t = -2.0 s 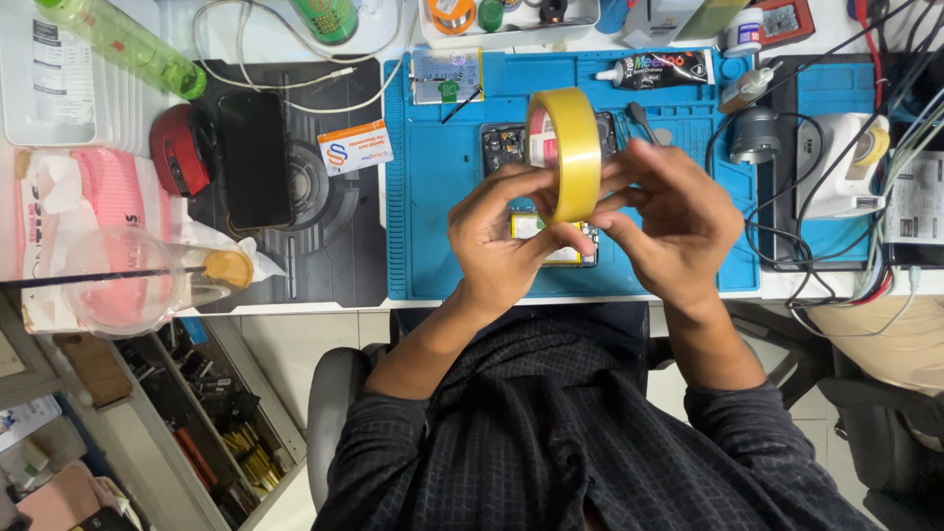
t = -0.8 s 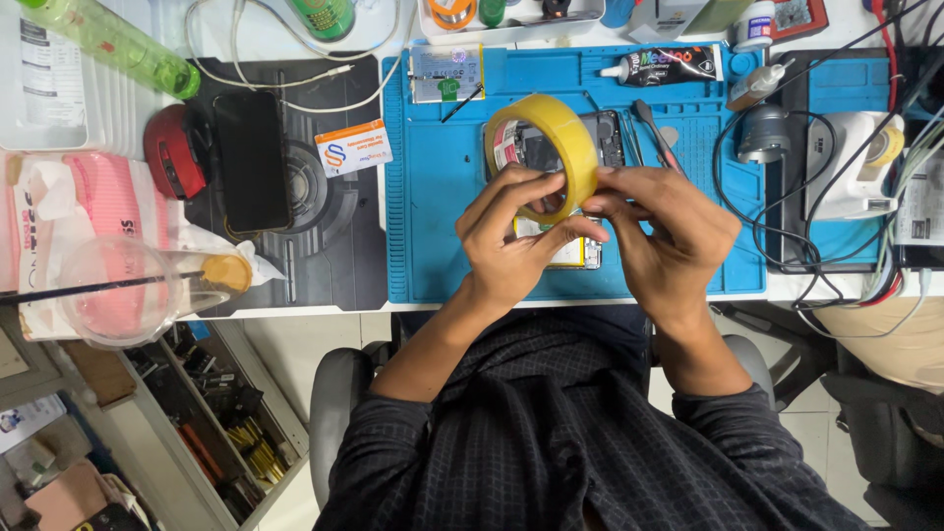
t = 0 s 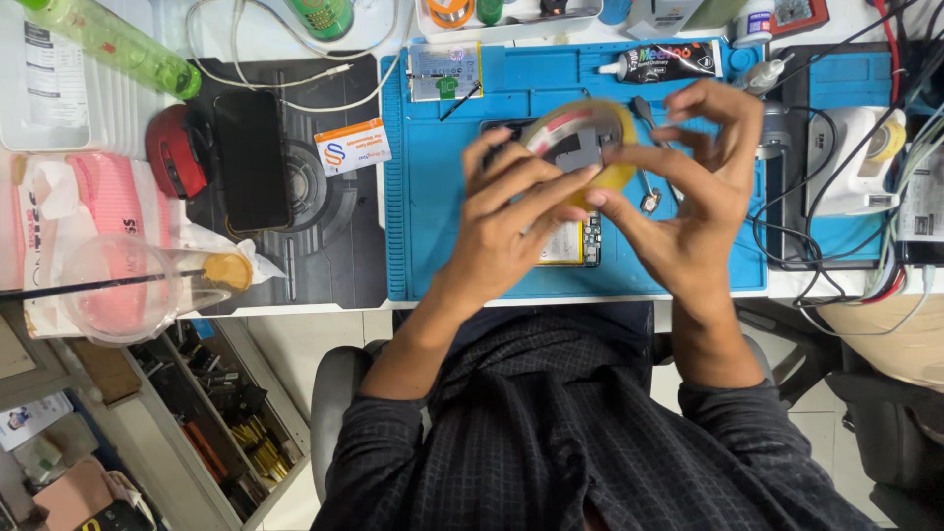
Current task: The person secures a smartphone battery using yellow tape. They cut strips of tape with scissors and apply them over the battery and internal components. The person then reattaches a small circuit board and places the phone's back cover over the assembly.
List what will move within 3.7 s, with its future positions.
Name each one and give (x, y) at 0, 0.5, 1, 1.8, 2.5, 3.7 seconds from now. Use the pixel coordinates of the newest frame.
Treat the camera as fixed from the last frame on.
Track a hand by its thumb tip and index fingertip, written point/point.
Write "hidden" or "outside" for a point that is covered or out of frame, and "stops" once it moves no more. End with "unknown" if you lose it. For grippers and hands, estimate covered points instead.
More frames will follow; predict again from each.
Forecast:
yellow tape roll: (578, 155) (557, 193) (554, 190) (560, 185) (546, 180) (568, 193)
left hand: (588, 208)/(594, 168) (568, 174)/(563, 158) (572, 164)/(558, 141) (574, 157)/(556, 132) (542, 135)/(541, 115) (607, 251)/(585, 138)
right hand: (591, 192)/(618, 151) (588, 199)/(574, 186) (582, 194)/(572, 180) (593, 189)/(580, 182) (572, 212)/(582, 163) (616, 148)/(616, 151)

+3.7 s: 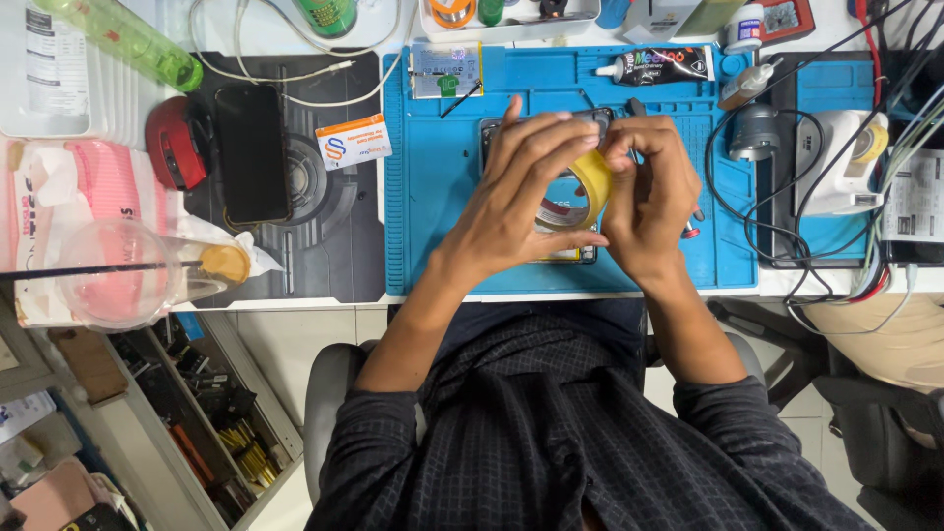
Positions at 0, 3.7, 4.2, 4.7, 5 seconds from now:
yellow tape roll: (571, 190) (523, 203) (529, 203) (536, 219) (538, 231)
black-handled scissors: hidden hidden hidden (702, 21) (672, 189)
left hand: (608, 248)/(589, 136) (546, 249)/(498, 83) (553, 249)/(506, 83) (555, 258)/(528, 88) (548, 274)/(557, 101)

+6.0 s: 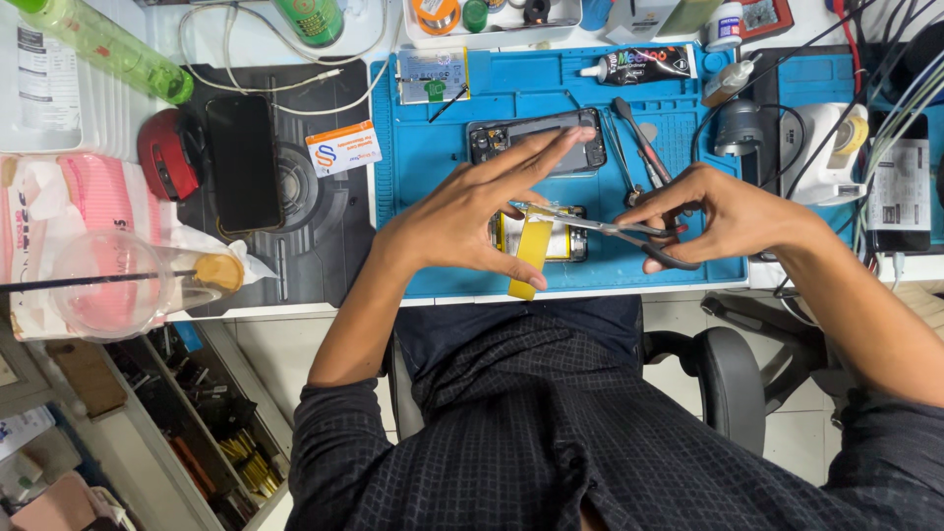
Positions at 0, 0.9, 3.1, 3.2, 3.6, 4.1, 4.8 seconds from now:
yellow tape roll: (529, 257) (531, 257) (362, 220) stops
clear tape strip: hidden hidden (447, 92) (461, 82) (490, 106) (507, 166) (525, 222)
left hand: (537, 297)/(568, 133) (536, 298)/(569, 137) (487, 199)/(441, 75) (498, 189)/(450, 62) (501, 195)/(470, 78) (475, 149)/(462, 100) (524, 246)/(518, 192)

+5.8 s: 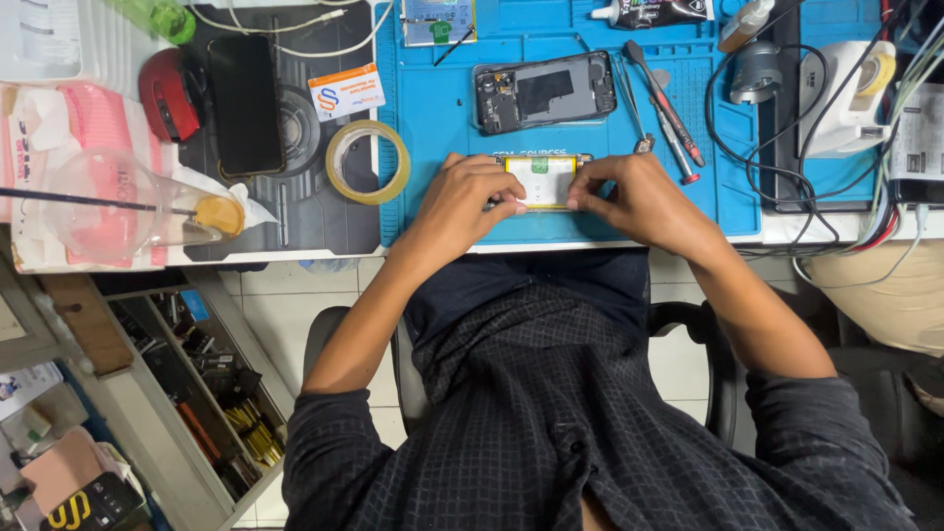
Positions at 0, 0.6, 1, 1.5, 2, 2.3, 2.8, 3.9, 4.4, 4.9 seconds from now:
left hand: (522, 210)/(516, 201) (527, 204)/(520, 195) (525, 208)/(518, 196) (521, 208)/(517, 194) (522, 207)/(519, 192) (525, 214)/(518, 193) (527, 217)/(522, 202) (523, 213)/(517, 195) (519, 206)/(511, 203) (512, 191)/(505, 181)

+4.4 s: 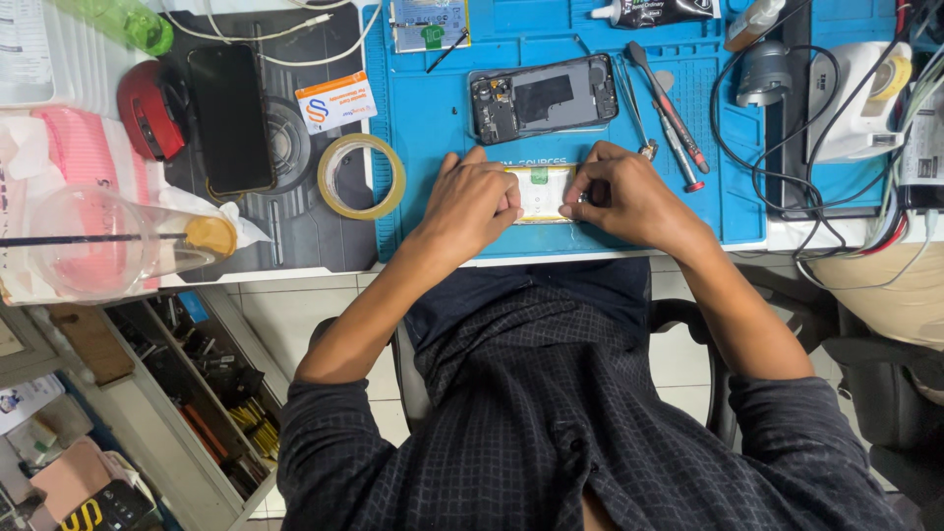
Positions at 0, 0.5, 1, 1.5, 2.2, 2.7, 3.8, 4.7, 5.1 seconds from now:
left hand: (515, 215)/(506, 213) (507, 200)/(500, 190) (549, 264)/(547, 213) (548, 259)/(534, 204) (548, 261)/(515, 203) (548, 263)/(513, 198) (520, 273)/(495, 220) (474, 228)/(476, 183) (476, 233)/(475, 203)
right hand: (569, 216)/(573, 202) (569, 211)/(573, 197) (566, 239)/(555, 208) (552, 241)/(554, 205) (548, 238)/(559, 205) (549, 235)/(569, 205) (562, 234)/(574, 217) (556, 123)/(551, 80) (520, 184)/(497, 175)

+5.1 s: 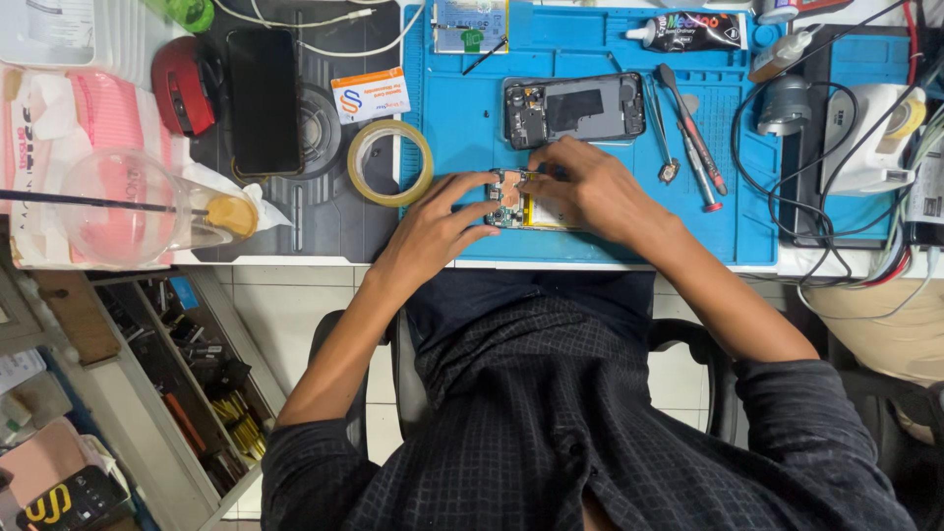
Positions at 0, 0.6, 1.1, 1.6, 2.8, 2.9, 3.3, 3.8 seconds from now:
left hand: (496, 238)/(498, 208) (528, 243)/(515, 210) (518, 232)/(516, 193) (494, 246)/(489, 235) (498, 245)/(490, 232) stops
right hand: (542, 194)/(521, 182) (556, 199)/(521, 183) (546, 203)/(533, 191) (544, 206)/(517, 194) (558, 201)/(520, 205) (558, 206)/(520, 210) (551, 228)/(526, 218) (536, 225)/(521, 211)

